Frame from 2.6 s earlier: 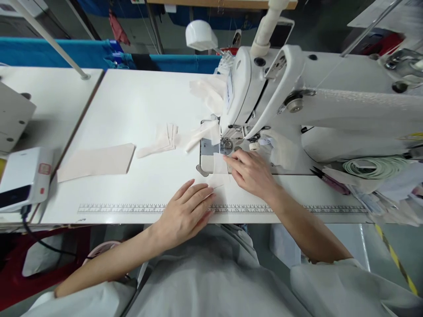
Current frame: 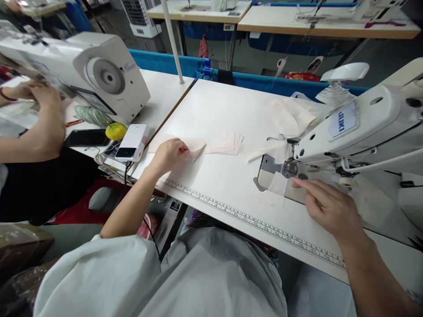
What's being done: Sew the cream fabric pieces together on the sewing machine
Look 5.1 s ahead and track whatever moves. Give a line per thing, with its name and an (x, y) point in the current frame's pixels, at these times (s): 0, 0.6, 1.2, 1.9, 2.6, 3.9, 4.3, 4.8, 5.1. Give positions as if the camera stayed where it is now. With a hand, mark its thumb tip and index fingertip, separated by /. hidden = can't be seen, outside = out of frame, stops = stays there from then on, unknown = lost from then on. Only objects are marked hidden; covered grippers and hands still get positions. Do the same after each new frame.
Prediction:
long cream fabric panel: (185, 149) (207, 177) (206, 179) (208, 182) stops
left hand: (186, 151)/(185, 155) (221, 209)/(227, 190) (223, 206)/(227, 191) (222, 216)/(230, 200) (223, 217)/(229, 201) unknown
right hand: (311, 190)/(288, 176) (315, 191)/(293, 180) (315, 192)/(292, 180) (261, 198)/(240, 184) (252, 188)/(237, 176) (260, 189)/(242, 177) (259, 189)/(242, 178) (259, 189)/(243, 179) (252, 191)/(236, 181)

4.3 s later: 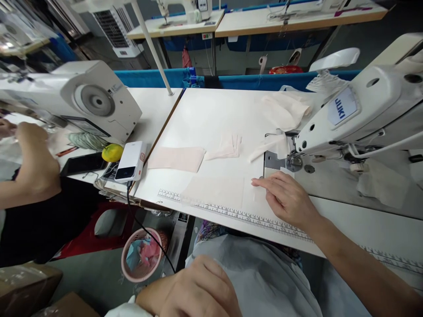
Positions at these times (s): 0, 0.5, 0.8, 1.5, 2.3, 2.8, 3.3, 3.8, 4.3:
long cream fabric panel: (214, 190) (214, 190) (214, 190) (199, 192) (198, 192) (198, 191) (205, 187) (211, 188) (207, 204)
right hand: (268, 189)/(249, 180) (268, 189)/(250, 182) (261, 192)/(243, 184) (205, 192)/(190, 181) (208, 190)/(190, 179) (211, 184)/(190, 174) (229, 207)/(226, 199) (235, 201)/(232, 203) (234, 187)/(231, 185)

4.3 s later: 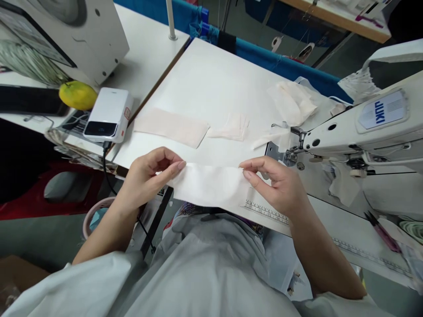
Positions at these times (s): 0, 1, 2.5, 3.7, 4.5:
long cream fabric panel: (210, 185) (203, 171) (203, 169) (211, 170) (210, 171)
left hand: (184, 162)/(179, 165) (197, 201)/(201, 179) (193, 211)/(201, 193) (234, 216)/(247, 197) (226, 212)/(237, 195)
right hand: (245, 171)/(241, 169) (197, 168)/(181, 154) (219, 160)/(196, 142) (262, 174)/(246, 158) (263, 175)/(252, 165)

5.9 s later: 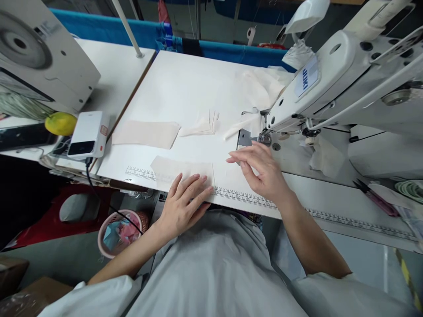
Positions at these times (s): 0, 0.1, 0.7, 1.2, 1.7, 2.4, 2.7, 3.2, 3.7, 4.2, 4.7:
long cream fabric panel: (184, 171) (184, 170) (183, 171) (184, 172) (184, 171) (208, 187) (227, 175) (232, 165) stops
left hand: (206, 201)/(213, 189) (206, 202)/(214, 189) (203, 204)/(211, 190) (204, 206)/(211, 190) (203, 202)/(208, 189) (220, 178)/(218, 181) (252, 160)/(248, 165) (255, 148)/(254, 153) (256, 148)/(254, 150) stops
right hand: (242, 163)/(227, 158) (235, 169)/(218, 164) (232, 170)/(213, 162) (231, 171)/(213, 165) (232, 169)/(216, 164) (234, 202)/(219, 199) (260, 187)/(246, 183) (266, 171)/(253, 170) (264, 169)/(253, 170) (263, 170)/(252, 172) (269, 160)/(262, 153)

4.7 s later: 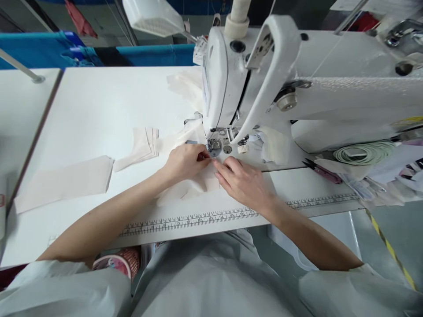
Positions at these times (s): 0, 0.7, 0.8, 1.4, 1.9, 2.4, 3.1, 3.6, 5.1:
long cream fabric panel: (188, 186) (180, 178) (180, 178) (184, 177) (184, 178) (183, 178) (184, 178) (178, 181) (178, 181)
small sheer fabric piece: hidden hidden hidden hidden hidden hidden (282, 141) (288, 154) (346, 158)
left hand: (208, 158)/(206, 160) (173, 173)/(174, 167) (170, 173)/(171, 167) (166, 201)/(174, 195) (169, 198)/(177, 192) (193, 160)/(199, 154) (198, 171)/(209, 160) (274, 167)/(281, 155) (286, 161)/(291, 152)
right hand: (219, 171)/(214, 162) (211, 167)/(207, 157) (211, 167)/(207, 157) (219, 165)/(207, 158) (220, 164)/(208, 157) (218, 165)/(206, 157) (262, 153)/(254, 152) (290, 156)/(286, 160) (385, 161)/(358, 154)

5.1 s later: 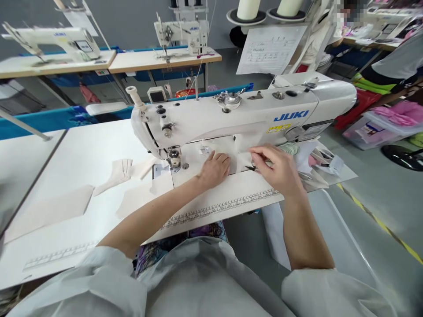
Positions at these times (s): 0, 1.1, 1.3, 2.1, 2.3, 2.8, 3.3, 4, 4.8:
small sheer fabric piece: (242, 157) (193, 195) (181, 201) (182, 200) (171, 204) (152, 195) (160, 180) (163, 179) (167, 184)
left hand: (228, 168)/(233, 161) (175, 225)/(181, 212) (189, 239)/(193, 216) (188, 241)/(192, 218) (167, 217)/(166, 198) (156, 185)/(153, 190) (163, 172)/(162, 175) stops
right hand: (255, 155)/(247, 153) (203, 188)/(198, 182) (199, 198)/(188, 187) (198, 192)/(197, 193) (185, 197)/(184, 199) (159, 208)/(155, 209) (161, 192)/(158, 193) (162, 192)/(161, 194) (177, 177)/(175, 178)

